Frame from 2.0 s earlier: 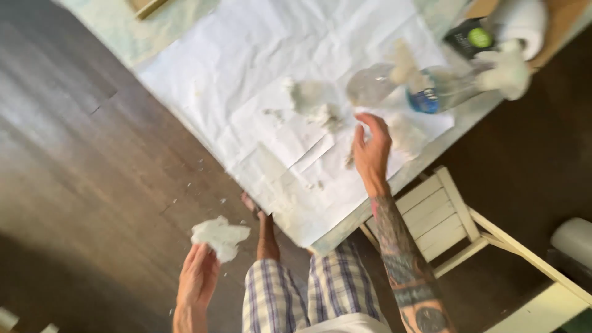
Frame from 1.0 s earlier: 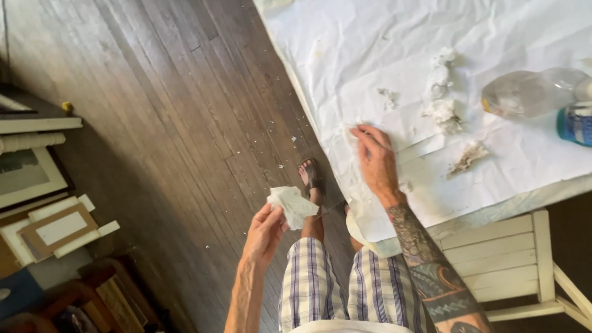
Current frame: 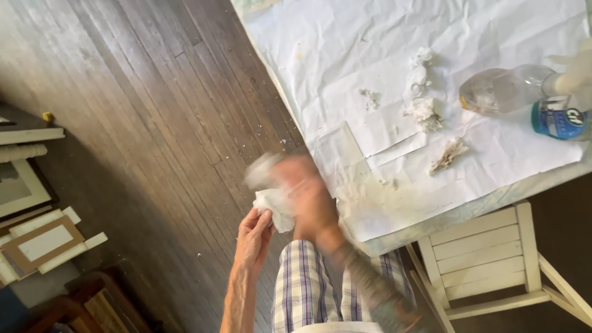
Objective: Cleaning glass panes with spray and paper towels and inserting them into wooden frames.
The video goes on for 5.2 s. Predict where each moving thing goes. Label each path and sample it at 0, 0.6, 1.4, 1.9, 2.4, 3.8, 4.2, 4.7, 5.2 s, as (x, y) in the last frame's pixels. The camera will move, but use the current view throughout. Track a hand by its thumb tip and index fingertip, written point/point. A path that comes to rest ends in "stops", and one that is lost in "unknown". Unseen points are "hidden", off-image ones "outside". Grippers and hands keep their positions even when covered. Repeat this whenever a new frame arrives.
large crumpled paper towel: (263, 171) (348, 141) (282, 169) (361, 151) (286, 210) (325, 179) (359, 154) (269, 188) (327, 137)
right hand: (298, 172)/(294, 164) (343, 144)/(337, 137) (294, 182)/(284, 174) (343, 172)/(337, 163) (299, 208)/(292, 199) (328, 192)/(321, 185) (341, 180)/(336, 171) (291, 194)/(284, 182) (323, 152)/(314, 151)

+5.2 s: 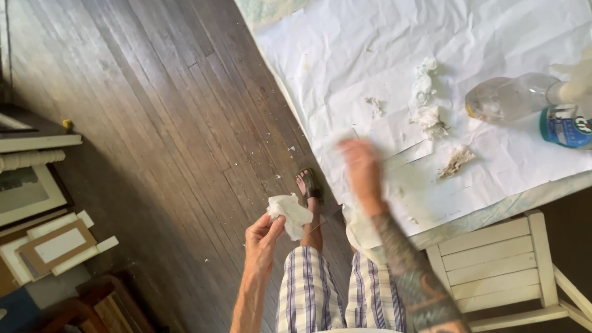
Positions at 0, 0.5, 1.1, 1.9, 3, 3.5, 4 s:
large crumpled paper towel: (337, 143) (304, 158) (328, 161) (352, 132) (357, 143) (307, 194) (356, 147)
right hand: (333, 158)/(323, 157) (316, 177)/(310, 172) (329, 180)/(318, 175) (356, 148)/(351, 136) (353, 166)/(346, 152) (326, 204)/(316, 194) (359, 161)/(351, 151)

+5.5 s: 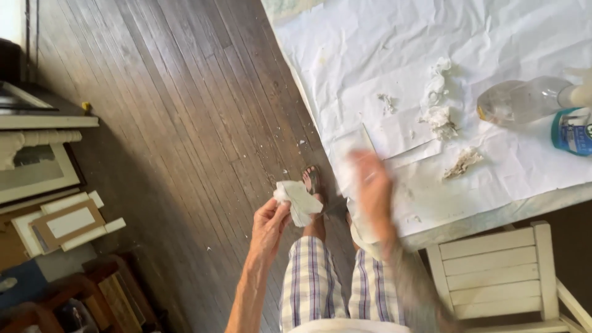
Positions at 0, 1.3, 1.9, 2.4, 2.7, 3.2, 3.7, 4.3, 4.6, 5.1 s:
clear glass pane: (329, 173) (332, 182) (341, 182) (346, 188) (345, 184) (346, 186) (347, 182) (350, 182) (346, 184) (402, 220)
flat folded paper towel: (298, 201) (294, 205) (301, 208) (308, 212) (304, 206) (307, 207) (311, 202) (314, 198) (301, 197) (356, 188)
large crumpled paper towel: (349, 162) (297, 230) (511, 208) (522, 174) (519, 178) stops
left hand: (287, 203)/(295, 198) (281, 208)/(283, 198) (293, 204)/(294, 199) (309, 209)/(301, 194) (300, 207)/(297, 193) (304, 202)/(307, 195) (294, 194)/(305, 192) (323, 204)/(317, 194) (306, 200)/(301, 195) (341, 198)/(358, 196)
right hand: (351, 181)/(345, 161) (312, 238)/(303, 233) (517, 204)/(517, 195) (499, 191)/(513, 178) (376, 223)/(394, 198) (320, 238)/(331, 185) (324, 238)/(335, 184) (328, 242)/(341, 190) (392, 268)/(401, 234) (450, 263)/(458, 237)

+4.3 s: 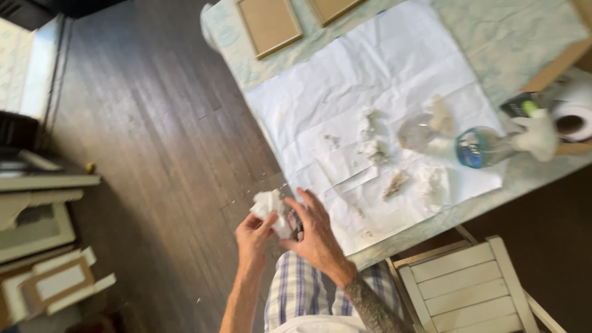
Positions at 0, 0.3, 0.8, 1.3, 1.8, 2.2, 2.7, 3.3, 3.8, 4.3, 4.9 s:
clear glass pane: (296, 194) (297, 199) (334, 218) (330, 194) (310, 186) (280, 204) (298, 197) (297, 202) (291, 206) stops
flat folded paper towel: (271, 210) (262, 211) (297, 196) (298, 189) (291, 183) (276, 209) (281, 209) (273, 218) (270, 220) stops
blue Cif spray bottle: (488, 146) (488, 146) (488, 146) (488, 146) (488, 146) (488, 146) (488, 146) (489, 144) (442, 229) (359, 252) (437, 252)
left hand: (277, 213)/(274, 208) (266, 213)/(263, 210) (288, 205)/(298, 201) (293, 196)/(293, 197) (286, 192)/(294, 191) (279, 206)/(270, 202) (268, 212)/(277, 210) (261, 219)/(272, 214) (242, 222)/(266, 212) (236, 222)/(263, 213) (235, 222)/(263, 214)
right hand: (281, 242)/(287, 199) (336, 263)/(341, 234) (382, 254)/(388, 235) (347, 230)/(354, 215) (297, 224)/(317, 184) (299, 228)/(315, 189) (309, 227)/(317, 190) (516, 121)/(534, 111) (410, 226)/(403, 211) (335, 255)/(340, 257) (410, 253)/(411, 244)

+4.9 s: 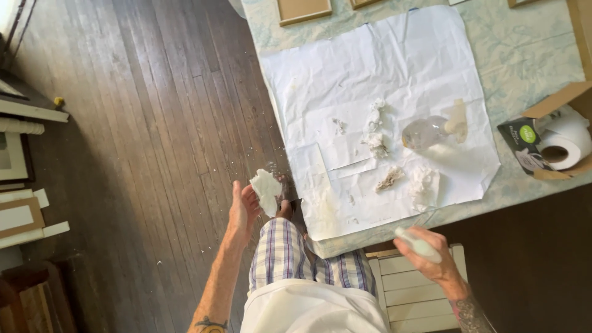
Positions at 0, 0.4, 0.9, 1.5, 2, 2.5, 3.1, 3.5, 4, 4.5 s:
clear glass pane: (294, 179) (295, 181) (294, 177) (290, 171) stops
flat folded paper towel: (266, 191) (264, 191) (262, 190) (261, 188) (255, 184) (258, 176) (257, 185) stops
blue Cif spray bottle: (416, 248) (497, 204) (489, 165) (478, 165) stops
small twisted paper towel wad: (376, 115) (376, 115) (376, 115) (376, 111) (320, 141) (224, 170) (220, 183) (319, 162) (327, 165) (317, 170)
left hand: (236, 184)/(261, 183) (234, 181)/(258, 183) (232, 179)/(257, 184) (234, 179)/(257, 183) (231, 179)/(253, 179) (213, 179)/(246, 178) (213, 181)/(245, 183) (216, 175)/(252, 178) stops
right hand: (397, 243)/(399, 236) (519, 189)/(515, 182) (503, 167)/(517, 161) (372, 116)/(376, 101) (325, 148)/(320, 139) (239, 176)/(235, 162) (238, 190)/(232, 177) (314, 171)/(311, 161) (326, 174)/(324, 166) (314, 182)/(307, 181)

